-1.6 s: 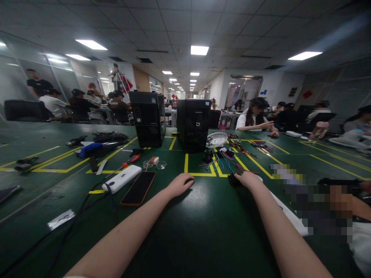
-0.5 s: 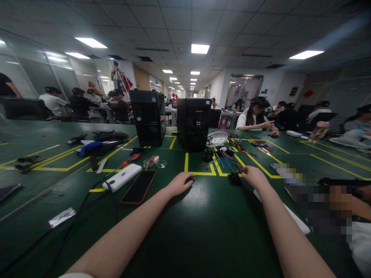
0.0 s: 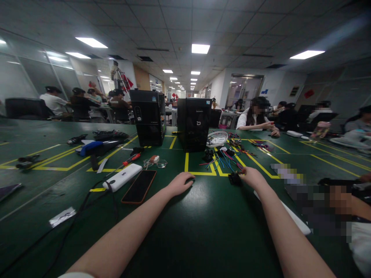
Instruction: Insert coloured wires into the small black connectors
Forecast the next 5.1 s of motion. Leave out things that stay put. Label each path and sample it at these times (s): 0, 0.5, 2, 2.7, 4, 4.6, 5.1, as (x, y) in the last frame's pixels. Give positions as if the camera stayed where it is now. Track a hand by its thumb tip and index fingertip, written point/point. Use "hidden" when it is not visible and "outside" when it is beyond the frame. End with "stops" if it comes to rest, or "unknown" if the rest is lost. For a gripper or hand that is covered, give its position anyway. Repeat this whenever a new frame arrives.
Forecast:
right hand: (241, 176)/(241, 175) (242, 176)/(239, 173) (240, 175)/(236, 174) (239, 175)/(235, 174) (246, 184)/(247, 184) (246, 176)/(245, 172) (244, 180)/(239, 176)

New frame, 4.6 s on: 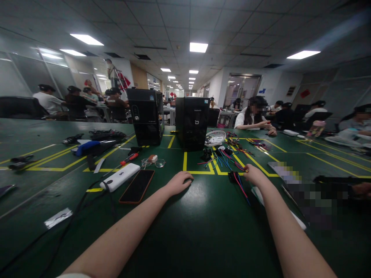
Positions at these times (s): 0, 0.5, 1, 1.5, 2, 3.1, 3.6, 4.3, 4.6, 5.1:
small black connector with coloured wires: (233, 177) (233, 177) (233, 177) (231, 177) (188, 181) (186, 178) (185, 177) (188, 178) (188, 178) (184, 177)
left hand: (192, 182)/(194, 180) (192, 182)/(195, 180) (192, 182)/(194, 180) (192, 182)/(194, 180) (190, 188)/(192, 176) (189, 185)/(188, 176) stops
right hand: (244, 175)/(243, 171) (242, 178)/(237, 174) (240, 180)/(235, 177) (230, 174)/(234, 175) (196, 185)/(189, 179) (190, 179)/(188, 179) (191, 178)/(190, 178) (195, 178)/(193, 178) (196, 176)/(194, 178) (189, 184)/(188, 184)

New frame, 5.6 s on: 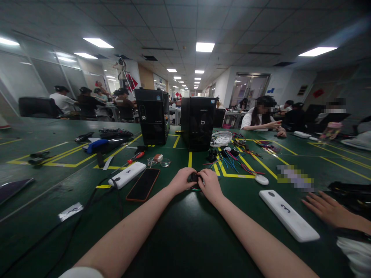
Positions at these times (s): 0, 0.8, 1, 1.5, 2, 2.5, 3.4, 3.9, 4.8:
small black connector with coloured wires: (194, 178) (194, 178) (193, 177) (190, 176) (194, 176) (194, 176) (216, 181) (240, 180) (240, 179)
left hand: (197, 182)/(198, 175) (197, 184)/(197, 175) (195, 181)/(195, 173) (192, 179)/(194, 172) (194, 179)/(194, 171) (192, 178)/(191, 171) (195, 181)/(198, 177) stops
right hand: (200, 178)/(197, 176) (201, 176)/(199, 177) (201, 177)/(200, 177) (192, 189)/(190, 187) (201, 191)/(198, 188) (202, 182)/(198, 180) (216, 183)/(220, 182) (243, 170)/(248, 175) (244, 177)/(241, 173)

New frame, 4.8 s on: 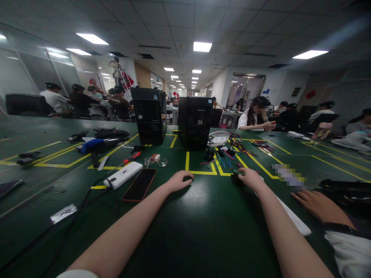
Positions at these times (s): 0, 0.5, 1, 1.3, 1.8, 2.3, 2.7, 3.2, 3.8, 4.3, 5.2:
small black connector with coloured wires: (236, 178) (236, 179) (236, 178) (236, 179) (236, 179) (236, 179) (236, 179) (236, 179) (190, 177) stops
left hand: (192, 181)/(194, 179) (192, 181)/(195, 179) (192, 181)/(195, 179) (192, 181)/(194, 179) (192, 181)/(194, 179) (192, 181)/(195, 179) (192, 181)/(194, 179) (192, 181)/(194, 179) (185, 168)/(187, 167) (187, 171)/(187, 174) (187, 171)/(188, 174)
right hand: (239, 176)/(237, 172) (238, 175)/(236, 178) (244, 177)/(241, 173) (243, 178)/(240, 176) (246, 173)/(243, 172) (246, 179)/(244, 181) (244, 180)/(241, 183) (244, 180)/(242, 183) (199, 183)/(193, 176) (194, 186)/(192, 176) (191, 181)/(188, 178)

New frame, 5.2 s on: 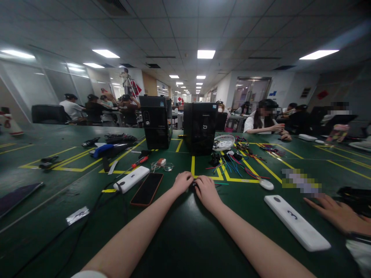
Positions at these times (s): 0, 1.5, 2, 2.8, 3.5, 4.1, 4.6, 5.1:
left hand: (192, 177)/(194, 179) (197, 189)/(197, 181) (194, 184)/(195, 177) (197, 188)/(197, 180) (195, 186)/(197, 180) (201, 188)/(202, 180) (195, 183)/(195, 176) (196, 185)/(196, 176)
right hand: (197, 187)/(194, 183) (201, 181)/(199, 182) (194, 192)/(193, 193) (203, 182)/(201, 184) (195, 189)/(192, 186) (202, 181)/(201, 182) (198, 185)/(196, 185) (203, 197)/(198, 191)

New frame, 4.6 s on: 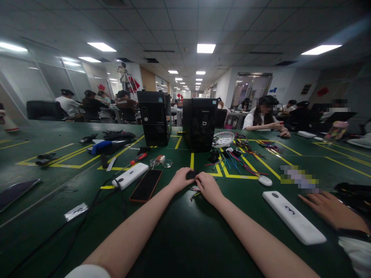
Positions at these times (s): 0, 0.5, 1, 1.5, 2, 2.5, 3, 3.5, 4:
small black connector with coloured wires: (192, 175) (194, 177) (195, 180) (200, 180) (238, 182) (243, 183) stops
left hand: (195, 179)/(194, 173) (195, 182)/(195, 172) (191, 169)/(194, 167) (192, 170)/(198, 168) stops
right hand: (197, 181)/(195, 181) (202, 193)/(197, 187) (201, 188)/(199, 187) (201, 185)/(203, 180) (236, 185)/(245, 187) (247, 176)/(248, 177) (245, 176)/(244, 176) (244, 179)/(241, 177) (245, 180)/(242, 180)

